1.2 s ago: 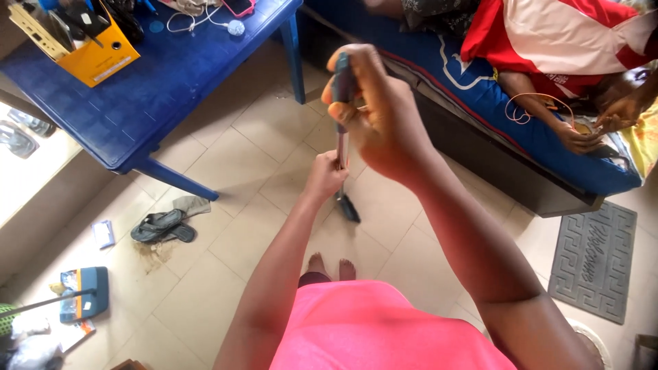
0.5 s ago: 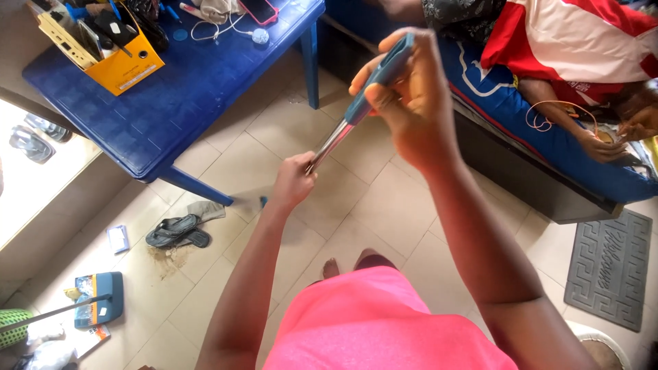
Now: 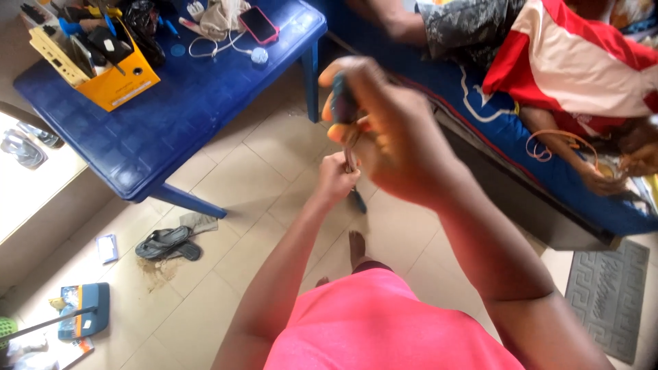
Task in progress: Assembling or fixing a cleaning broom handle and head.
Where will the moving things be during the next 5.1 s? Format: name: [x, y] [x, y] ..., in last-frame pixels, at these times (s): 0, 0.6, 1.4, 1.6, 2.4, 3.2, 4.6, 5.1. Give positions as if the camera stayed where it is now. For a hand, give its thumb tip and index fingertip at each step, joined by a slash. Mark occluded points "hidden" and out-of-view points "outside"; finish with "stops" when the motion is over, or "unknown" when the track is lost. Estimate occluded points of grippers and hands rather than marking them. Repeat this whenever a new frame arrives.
broom with metal pole and blue grip: [350, 152] [357, 106] [350, 62] [340, 59] [283, 122] [279, 143] [280, 189] [276, 215]
left hand: [358, 170]/[356, 165] [343, 139]/[343, 137] [375, 98]/[370, 96] [359, 104]/[355, 100] [297, 116]/[300, 109] [285, 161]/[282, 156] [285, 199]/[287, 198] [285, 220]/[290, 218]
right hand: [342, 126]/[330, 79] [377, 39]/[394, 8] [385, 52]/[377, 10] [373, 55]/[363, 17] [314, 107]/[287, 85] [286, 117]/[251, 74] [255, 169]/[262, 121] [241, 204]/[241, 177]

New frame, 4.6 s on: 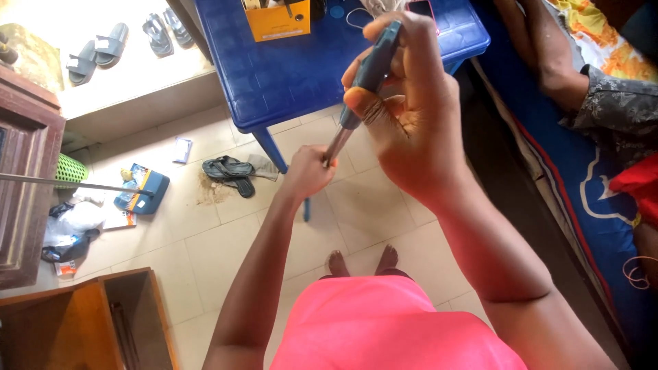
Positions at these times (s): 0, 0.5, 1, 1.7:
broom with metal pole and blue grip: [337, 143] [321, 166] [327, 159] [372, 119]
left hand: [330, 164]/[332, 165] [321, 184]/[326, 185] [313, 172]/[318, 173] [354, 147]/[361, 149]
right hand: [342, 91]/[374, 42] [310, 123]/[328, 91] [348, 121]/[386, 85] [395, 48]/[428, 15]

